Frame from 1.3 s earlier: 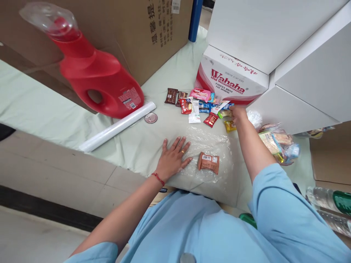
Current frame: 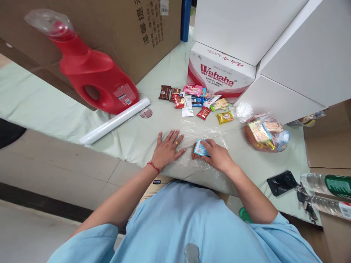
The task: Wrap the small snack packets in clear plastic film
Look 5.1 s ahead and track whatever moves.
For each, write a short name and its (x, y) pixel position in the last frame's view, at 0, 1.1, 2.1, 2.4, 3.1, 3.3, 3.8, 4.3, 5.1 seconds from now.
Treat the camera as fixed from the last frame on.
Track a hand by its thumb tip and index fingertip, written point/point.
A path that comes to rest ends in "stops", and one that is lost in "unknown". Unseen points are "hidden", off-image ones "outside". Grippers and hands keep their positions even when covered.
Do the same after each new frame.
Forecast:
clear plastic film sheet: (201, 148) (201, 148) (201, 148) (201, 148) (197, 153) (200, 155) (202, 150) (198, 148) (207, 147)
left hand: (185, 149)/(184, 136) (177, 145)/(179, 133) (175, 157)/(171, 166) (175, 161)/(177, 156) (166, 168)/(178, 155) (168, 165)/(180, 152) (176, 150)/(179, 148) (173, 141)/(173, 141) (197, 154)/(202, 148)
right hand: (203, 157)/(199, 142) (199, 156)/(193, 143) (195, 156)/(194, 141) (201, 156)/(196, 141) (209, 164)/(210, 149) (204, 185)/(206, 169) (220, 159)/(215, 158) (215, 148)/(216, 153) (222, 149)/(222, 152)

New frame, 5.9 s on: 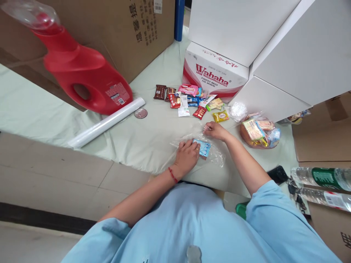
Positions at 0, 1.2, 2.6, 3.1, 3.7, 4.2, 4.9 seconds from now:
clear plastic film sheet: (204, 146) (192, 145) (206, 150) (196, 143) (207, 149) (279, 136) (267, 129)
brown snack packet: hidden hidden hidden hidden (207, 149) (279, 136) (267, 129)
light blue snack packet: (203, 148) (197, 145) (200, 145) (195, 143) hidden hidden hidden
left hand: (199, 150)/(201, 147) (177, 134)/(178, 133) (202, 159)/(207, 149) (193, 156)/(194, 152) (206, 159)/(211, 157) (180, 156)/(183, 155) (178, 157)/(182, 156)
right hand: (204, 132)/(205, 132) (199, 155)/(191, 148) (217, 153)/(217, 154) (199, 140)/(198, 141) (214, 148)/(208, 147) (282, 139)/(282, 131) (281, 124)/(282, 120)

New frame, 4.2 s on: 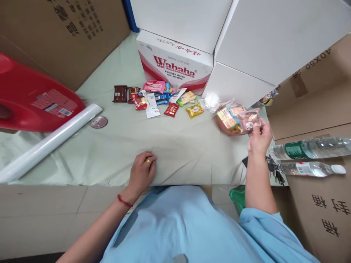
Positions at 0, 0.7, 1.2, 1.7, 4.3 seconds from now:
clear plastic film sheet: (250, 121) (240, 115) (240, 118) (242, 121) (237, 112)
brown snack packet: (250, 121) (240, 115) (240, 118) (242, 121) hidden
right hand: (253, 123)/(254, 115) (251, 108)/(253, 104) (231, 110)/(226, 107) (231, 113)/(226, 111) (223, 117)/(218, 112)

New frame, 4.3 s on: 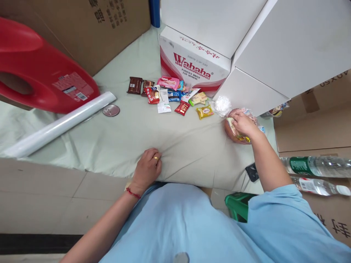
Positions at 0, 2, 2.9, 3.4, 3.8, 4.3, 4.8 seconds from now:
clear plastic film sheet: (248, 119) (250, 126) stops
clear plastic film sheet: hidden hidden (191, 158) (189, 163) (185, 158) (187, 167) (189, 161)
left hand: (158, 159)/(164, 157) (167, 159)/(171, 155) (184, 159)/(181, 163) (179, 161)/(177, 163) (186, 162)/(181, 158) (177, 155)/(174, 156) (192, 160)/(187, 164)

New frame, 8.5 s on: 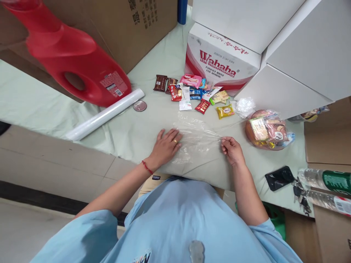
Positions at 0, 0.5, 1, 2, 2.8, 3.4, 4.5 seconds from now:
pink snack packet: (191, 80) (191, 80) (191, 80) (191, 80) (202, 102) (191, 146) (202, 144)
light blue snack packet: hidden hidden hidden (197, 81) (197, 81) (197, 81) (201, 116)
left hand: (180, 145)/(185, 138) (182, 151)/(183, 136) (177, 147)/(179, 130) (182, 143)/(183, 129) stops
right hand: (221, 140)/(223, 139) (211, 171)/(205, 164) (217, 166)/(209, 163) (211, 121)/(208, 122) (210, 99)/(207, 105) (195, 150)/(190, 143) (204, 116)/(205, 118)

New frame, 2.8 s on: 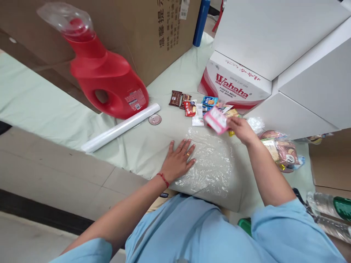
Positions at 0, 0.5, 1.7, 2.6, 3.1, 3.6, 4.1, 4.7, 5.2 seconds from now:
clear plastic film sheet: (209, 162) (209, 162) (209, 162) (209, 162) (209, 162) (209, 162) (209, 156) (210, 156) (209, 153)
pink snack packet: (216, 121) (203, 162) (214, 161) stops
light blue snack packet: (210, 101) (210, 101) (217, 135) (203, 162) (203, 158) (207, 159) stops
left hand: (195, 159)/(197, 145) (193, 158)/(197, 145) (194, 158)/(197, 145) (194, 157)/(196, 146) (192, 157)/(196, 146) (177, 160)/(187, 152) (184, 160)/(184, 161) (190, 171)/(198, 166) (196, 151)/(192, 140)
right hand: (226, 119)/(221, 123) (207, 167)/(202, 159) (219, 135)/(218, 135) (204, 170)/(201, 155) (203, 166)/(201, 150) (209, 189)/(208, 172) (224, 170)/(218, 169) (224, 143)/(222, 138) (210, 142)/(210, 140)

